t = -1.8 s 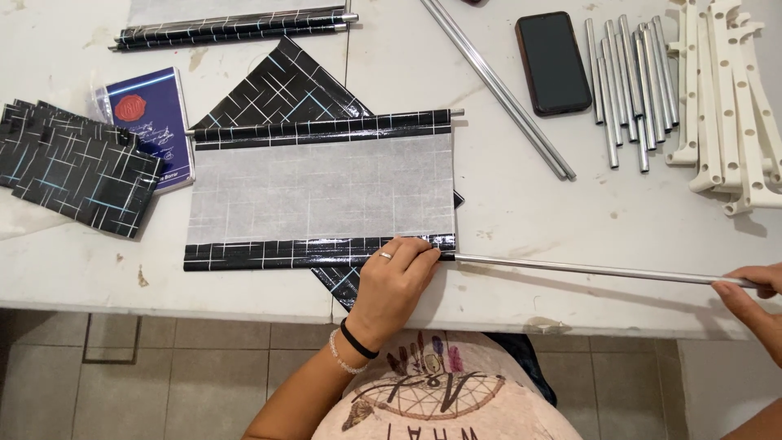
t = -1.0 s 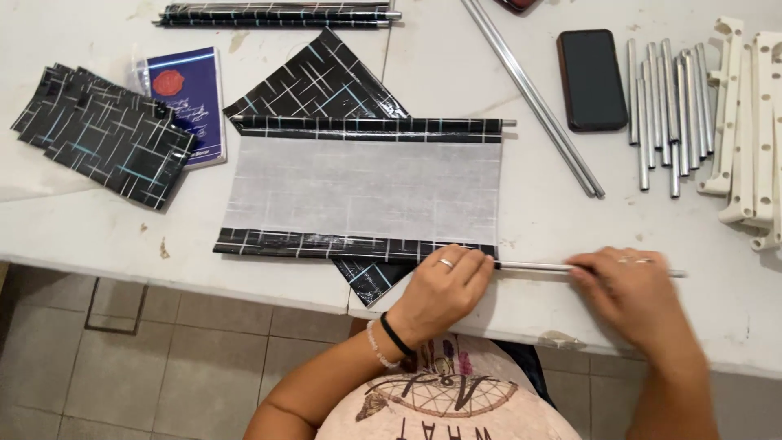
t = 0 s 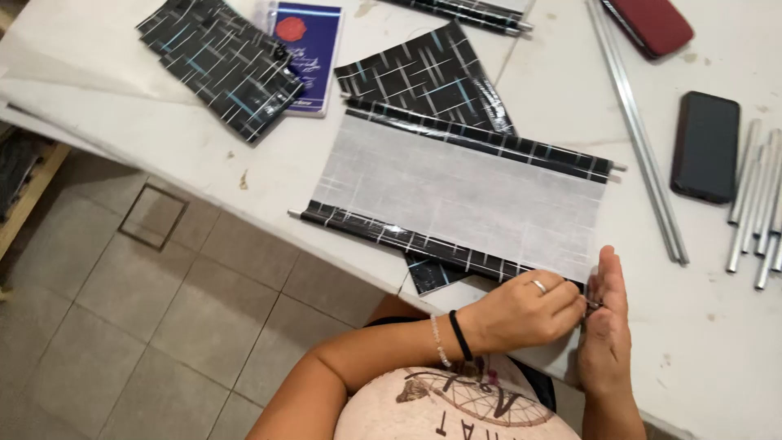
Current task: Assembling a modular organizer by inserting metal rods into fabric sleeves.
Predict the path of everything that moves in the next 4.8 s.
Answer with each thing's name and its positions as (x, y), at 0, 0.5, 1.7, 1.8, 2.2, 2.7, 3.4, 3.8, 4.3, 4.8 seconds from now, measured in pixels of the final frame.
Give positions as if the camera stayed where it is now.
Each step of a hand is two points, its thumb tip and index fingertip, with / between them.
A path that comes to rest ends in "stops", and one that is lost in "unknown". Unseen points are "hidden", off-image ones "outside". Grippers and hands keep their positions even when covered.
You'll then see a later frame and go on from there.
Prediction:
black and grey fabric panel: (458, 198) (456, 203) (465, 199) (465, 198) (467, 206) (463, 177) outside outside outside outside
black and grey fabric panel: (428, 88) (428, 88) (428, 88) (428, 88) (428, 88) (428, 88) (428, 88) (428, 88) (447, 181) (503, 100)
long metal rod: (446, 259) (434, 263) (447, 263) (449, 263) (456, 270) (445, 234) outside (415, 0) hidden hidden
left hand: (580, 300)/(569, 307) (560, 300)/(556, 303) (310, 211)/(308, 206) (311, 210)/(307, 205) (355, 238)/(362, 219) (353, 197)/(367, 196) outside outside (446, 175)/(427, 124) (474, 168)/(454, 140)
right hand: (604, 313)/(612, 258) (613, 297)/(621, 270) (589, 315)/(585, 303) (592, 315)/(586, 302) (626, 221)/(627, 206) (590, 134)/(593, 129) outside outside (528, 203)/(550, 181) (689, 208)/(689, 201)

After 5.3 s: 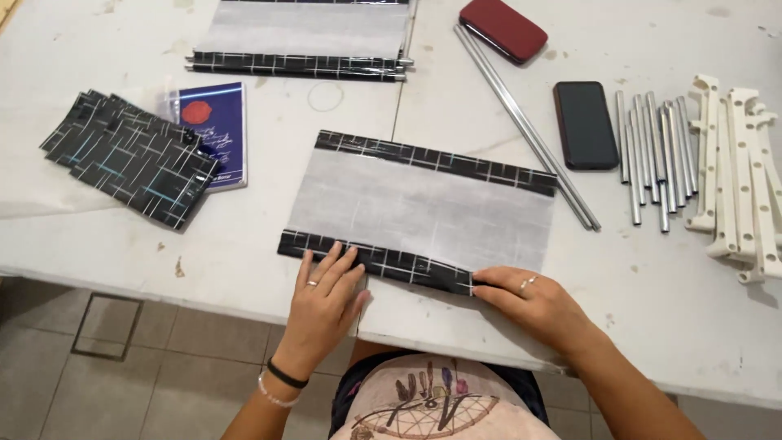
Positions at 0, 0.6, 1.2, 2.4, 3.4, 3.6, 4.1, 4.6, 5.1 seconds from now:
black and grey fabric panel: (422, 218) (398, 232) (398, 226) (384, 211) (390, 205) (397, 200) (377, 210) (372, 216) (363, 225)
long metal rod: (523, 128) (522, 118) (534, 111) (768, 91) (657, 173) (666, 170) (665, 171) (644, 164) (635, 160)
left hand: (370, 287)/(366, 269) (437, 239)/(432, 225) (508, 190)/(512, 165) (497, 150)/(493, 122) (479, 149)/(491, 131) (493, 157)/(502, 138) (515, 159)/(505, 136) (460, 153)/(493, 119) (461, 152)/(445, 158)
right hand: (492, 295)/(478, 286) (550, 189)/(563, 174) (589, 180)/(589, 167) (684, 180)/(705, 168) outside outside outside/(762, 180) outside/(754, 174) outside/(734, 172)

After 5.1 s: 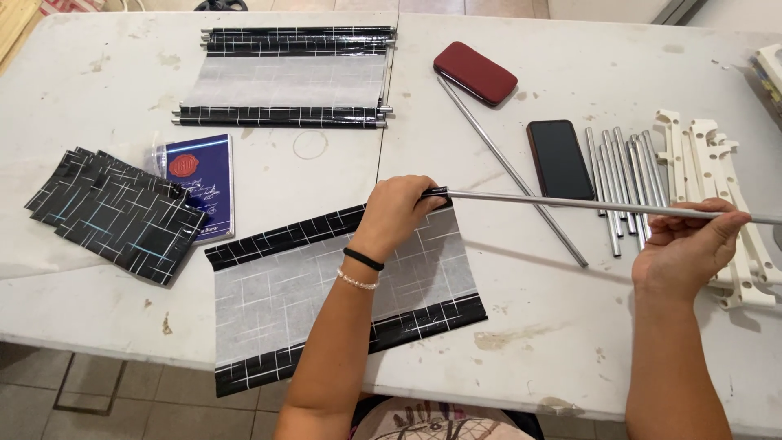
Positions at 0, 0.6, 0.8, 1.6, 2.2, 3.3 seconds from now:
black and grey fabric panel: (346, 291) (366, 291) (363, 293) (370, 292) (370, 294) (357, 292)
long metal rod: (605, 205) (583, 217) (570, 216) (403, 226) (381, 229) (363, 224)
left hand: (442, 199)/(426, 205) (496, 225)/(469, 226) (495, 226)/(471, 225) (498, 237)/(482, 229) (484, 235)/(482, 238) (490, 246)/(485, 223)
right hand: (747, 219)/(698, 210) (622, 210)/(598, 202) (696, 199)/(719, 190) (531, 239)/(544, 196) (510, 249)/(513, 206) (536, 233)/(550, 213)

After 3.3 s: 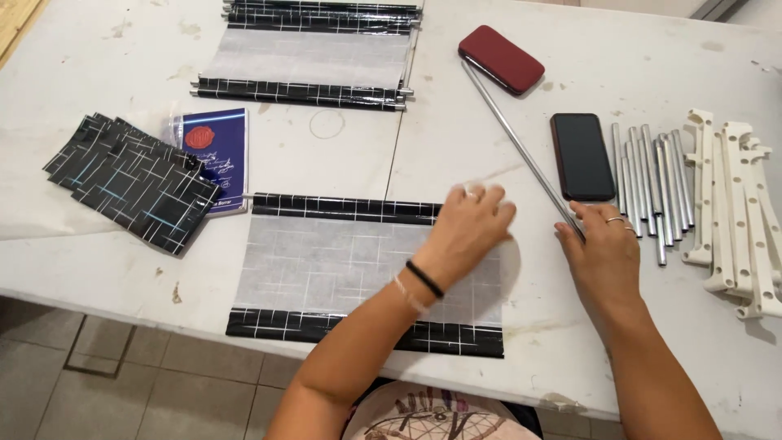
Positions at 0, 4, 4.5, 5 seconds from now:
black and grey fabric panel: (369, 274) (381, 278) (385, 277) (385, 267)
long metal rod: (379, 205) (395, 218) (401, 215) (408, 209)
long metal rod: (528, 156) hidden hidden (621, 396)
left hand: (507, 237)/(504, 212) (480, 356)/(473, 346) (485, 359)/(474, 349) (489, 369)/(473, 354)

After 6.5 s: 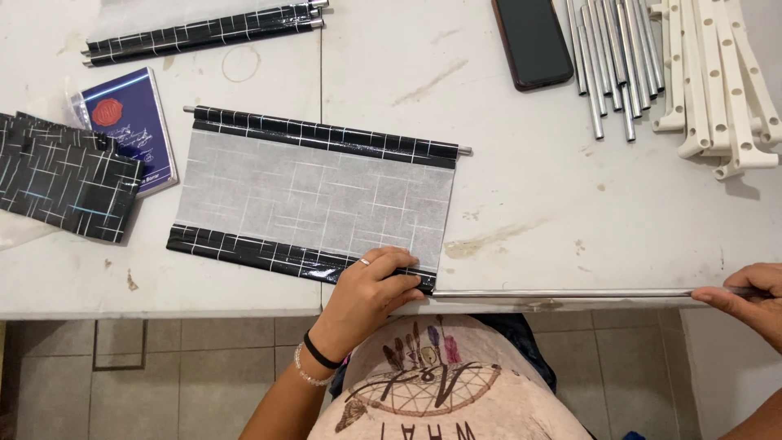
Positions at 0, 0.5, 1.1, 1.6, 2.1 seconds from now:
black and grey fabric panel: (313, 199) (314, 195) (326, 195) (326, 208) (330, 206)
long metal rod: (590, 293) (592, 273) (509, 256) (381, 263) (354, 255)
left hand: (425, 291)/(416, 281) (436, 270)/(426, 263) (459, 253)/(464, 245) (467, 252)/(462, 258) (458, 250)/(459, 260)
right hand: (698, 292)/(731, 303) (686, 278)/(715, 287) (534, 258)/(554, 223) (552, 256)/(532, 191) (487, 227)/(486, 204)

